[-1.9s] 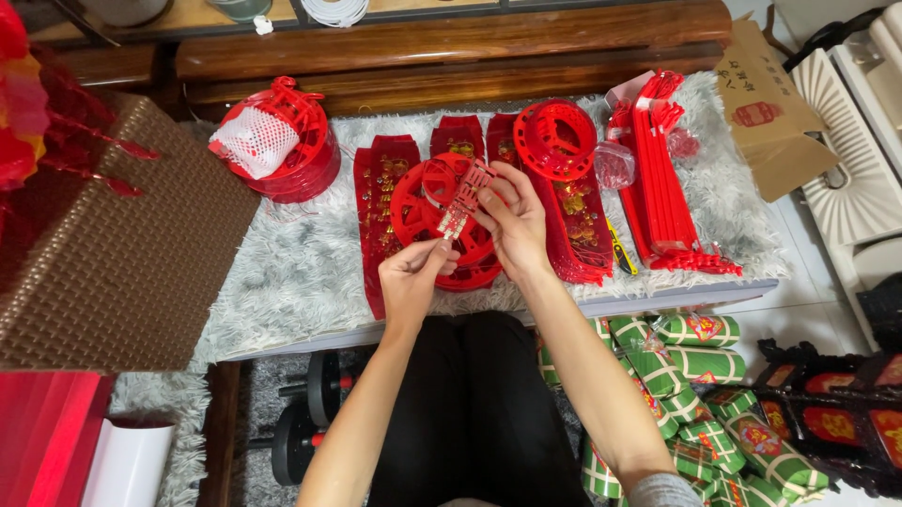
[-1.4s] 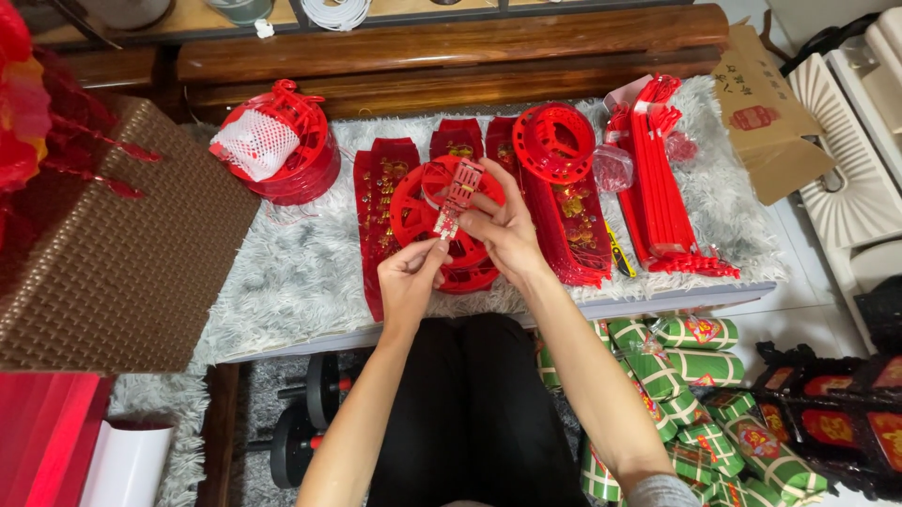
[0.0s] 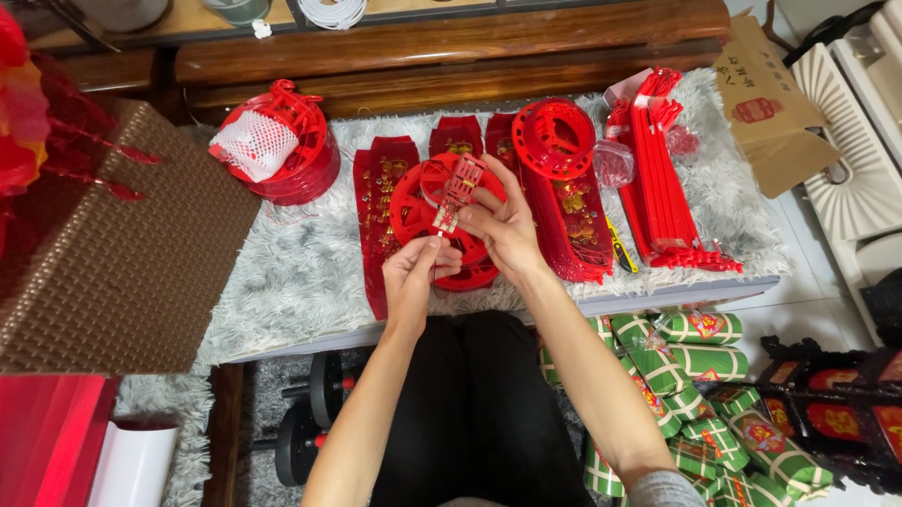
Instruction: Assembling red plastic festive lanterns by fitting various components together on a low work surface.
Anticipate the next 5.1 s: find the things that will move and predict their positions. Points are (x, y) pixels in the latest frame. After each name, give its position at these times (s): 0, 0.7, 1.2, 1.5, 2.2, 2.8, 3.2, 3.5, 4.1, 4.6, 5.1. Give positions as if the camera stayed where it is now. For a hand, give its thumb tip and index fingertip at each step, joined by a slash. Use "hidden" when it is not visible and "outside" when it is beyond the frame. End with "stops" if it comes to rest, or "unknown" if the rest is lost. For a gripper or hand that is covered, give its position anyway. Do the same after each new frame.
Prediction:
left hand: (436, 239)/(450, 241) (440, 236)/(454, 241) (444, 232)/(461, 235) (446, 228)/(460, 225) (449, 232)/(460, 230) (449, 237)/(456, 240) stops
right hand: (466, 213)/(490, 160) (466, 211)/(482, 167) (469, 207)/(474, 180) (469, 207)/(469, 186) (468, 209)/(473, 178) (468, 212)/(489, 162) stops

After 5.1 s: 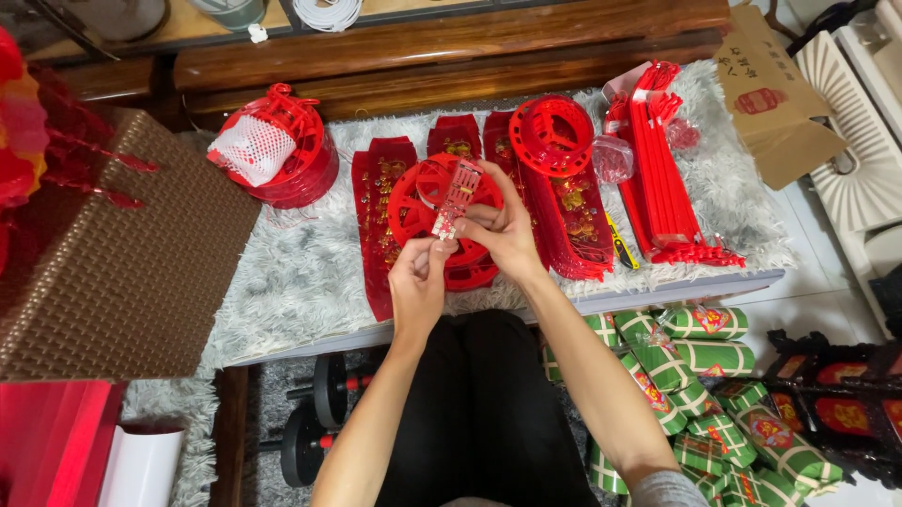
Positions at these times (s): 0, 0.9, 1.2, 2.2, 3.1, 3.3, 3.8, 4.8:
small red patterned plastic strip: (457, 200) (459, 199) (460, 199) (479, 190) (454, 203) (449, 203) (442, 210) (456, 227)
left hand: (441, 242)/(449, 241) (445, 239)/(452, 238) (445, 238)/(453, 239) (449, 241)/(458, 239) (429, 235)/(437, 232) (427, 236)/(433, 231) (426, 238)/(432, 232) (435, 241)/(440, 236)
right hand: (457, 225)/(484, 161) (459, 224)/(485, 161) (461, 224)/(487, 162) (485, 208)/(487, 161) (453, 234)/(475, 176) (443, 239)/(474, 175) (437, 246)/(461, 193) (459, 243)/(463, 224)

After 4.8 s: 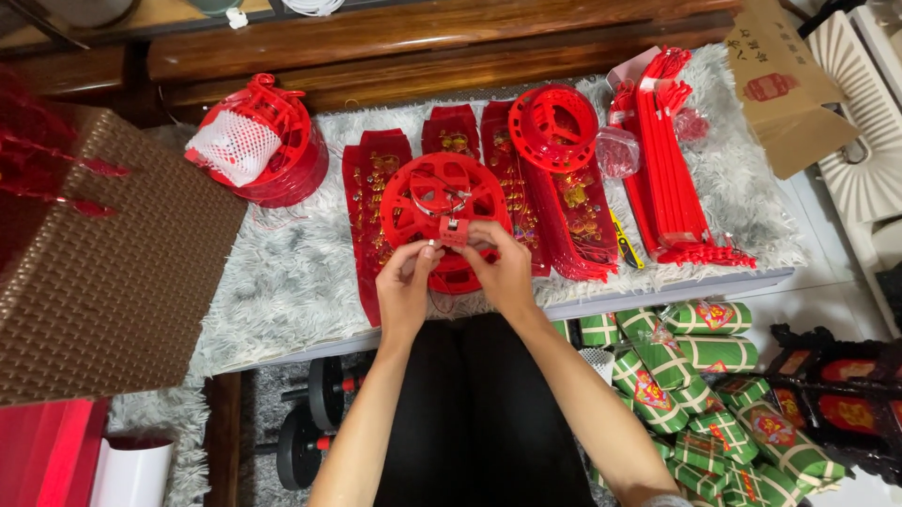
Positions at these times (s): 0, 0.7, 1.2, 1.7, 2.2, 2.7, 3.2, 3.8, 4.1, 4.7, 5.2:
small red patterned plastic strip: (452, 232) (473, 194) (471, 200) (468, 209) (468, 210) (462, 214) (459, 213) (453, 214) (476, 197) (483, 249) hidden
left hand: (430, 248)/(435, 241) (453, 259)/(461, 254) (468, 262)/(468, 251) (467, 261)/(466, 252) (468, 267)/(463, 261) (462, 269)/(458, 264) (455, 263)/(453, 264) (452, 260)/(452, 262) (421, 249)/(446, 235) (407, 244)/(392, 246) (405, 236)/(391, 222)
right hand: (456, 248)/(460, 229) (483, 219)/(478, 202) (477, 226)/(481, 206) (477, 229)/(476, 210) (468, 230)/(477, 200) (464, 242)/(468, 200) (454, 244)/(463, 198) (448, 249)/(461, 197) (472, 228)/(473, 195) (491, 264)/(472, 233) (496, 210)/(497, 201)

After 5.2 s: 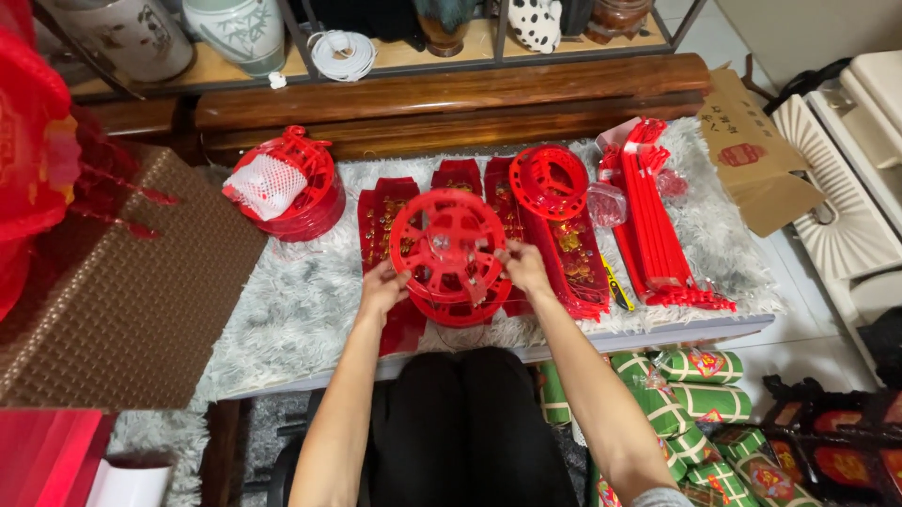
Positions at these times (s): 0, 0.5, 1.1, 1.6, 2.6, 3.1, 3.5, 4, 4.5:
large red lantern body with power cord: (448, 246) (451, 145) (480, 158) (483, 158) (486, 158) (494, 164) (461, 178) (422, 221) (437, 214)
flat red spoked disc: (461, 300) (461, 300) (461, 300) (461, 300) (456, 274) (459, 283) stops
left hand: (412, 271)/(399, 258) (377, 173)/(352, 131) (418, 179)/(391, 128) (430, 173)/(393, 123) (428, 299)/(406, 288) (415, 292)/(406, 288) (420, 284)/(385, 258) (454, 282)/(412, 248) (454, 266)/(418, 240)
right hand: (496, 251)/(497, 243) (525, 160)/(526, 140) (483, 190)/(534, 135) (479, 219)/(520, 167) (472, 210)/(494, 170) (478, 217)/(494, 184) (447, 231)/(457, 204) (408, 277)/(413, 255) (478, 267)/(477, 248)

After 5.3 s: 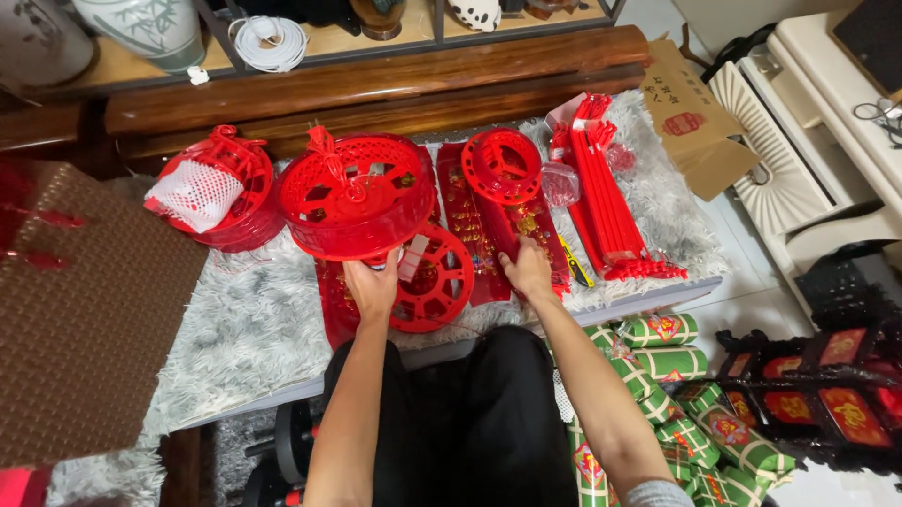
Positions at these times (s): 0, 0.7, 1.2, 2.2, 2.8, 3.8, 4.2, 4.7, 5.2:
small red patterned plastic strip: (413, 258) (404, 251) (405, 251) (394, 243) (387, 242) hidden hidden hidden hidden
large red lantern body with power cord: (357, 200) (329, 199) (343, 201) (311, 200) (297, 203) (270, 214) (287, 206) (267, 97) (181, 85)
red three-spoke ring with collar: (502, 165) (502, 165) (474, 156) (432, 167) (393, 216) (421, 247) (398, 277) (377, 307) (382, 339)
stack of red gold-printed lantern panels: (526, 231) (506, 225) (501, 232) stops
left hand: (399, 245)/(349, 229) (378, 236)/(333, 227) (385, 237)/(346, 220) (372, 240)/(323, 232) (366, 238)/(314, 234) (347, 240)/(298, 239) (363, 241)/(322, 236) (358, 175)/(293, 149) (305, 132)/(251, 102)
right hand: (502, 257)/(517, 240) (505, 239)/(517, 227) (496, 198)/(500, 174) (518, 204)/(532, 149) (530, 214)/(545, 134) (492, 275)/(496, 224) (470, 305)/(463, 254) (449, 306)/(446, 247) (476, 267)/(488, 197)

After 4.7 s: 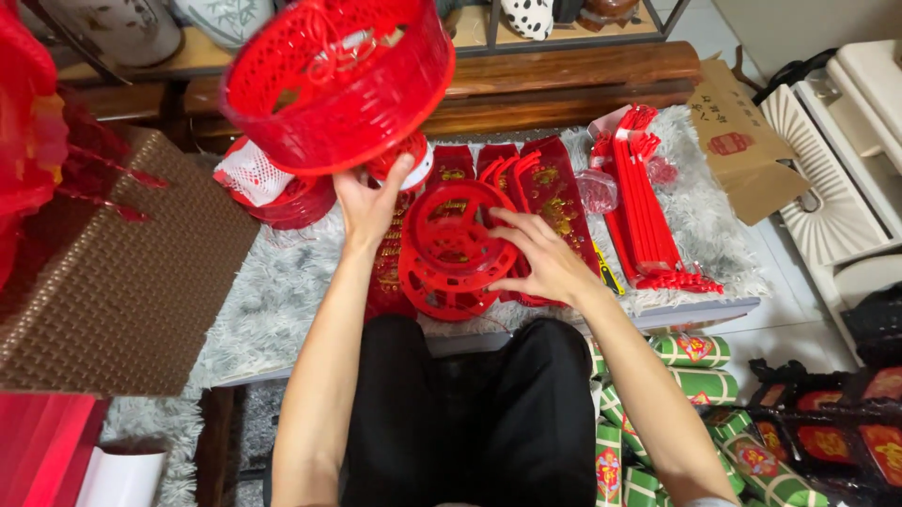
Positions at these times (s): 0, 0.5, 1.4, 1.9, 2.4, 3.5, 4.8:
large red lantern body with power cord: (341, 82) (278, 61) (281, 111) (296, 115) (289, 126) (300, 183) (308, 201)
red three-spoke ring with collar: (459, 235) (495, 180) (485, 209) (482, 216) (485, 230) (455, 263) (454, 264)
left hand: (413, 159)/(357, 131) (377, 112)/(332, 82) (358, 182)/(311, 163) (372, 182)/(322, 166) (367, 186)/(314, 171) (364, 228)/(333, 213) (364, 245)/(336, 227)
right hand: (486, 291)/(488, 235) (518, 252)/(536, 186) (554, 224)/(504, 226) (547, 234)/(512, 235) (485, 280)/(501, 244) (465, 296)/(465, 286) (468, 300)/(465, 288)

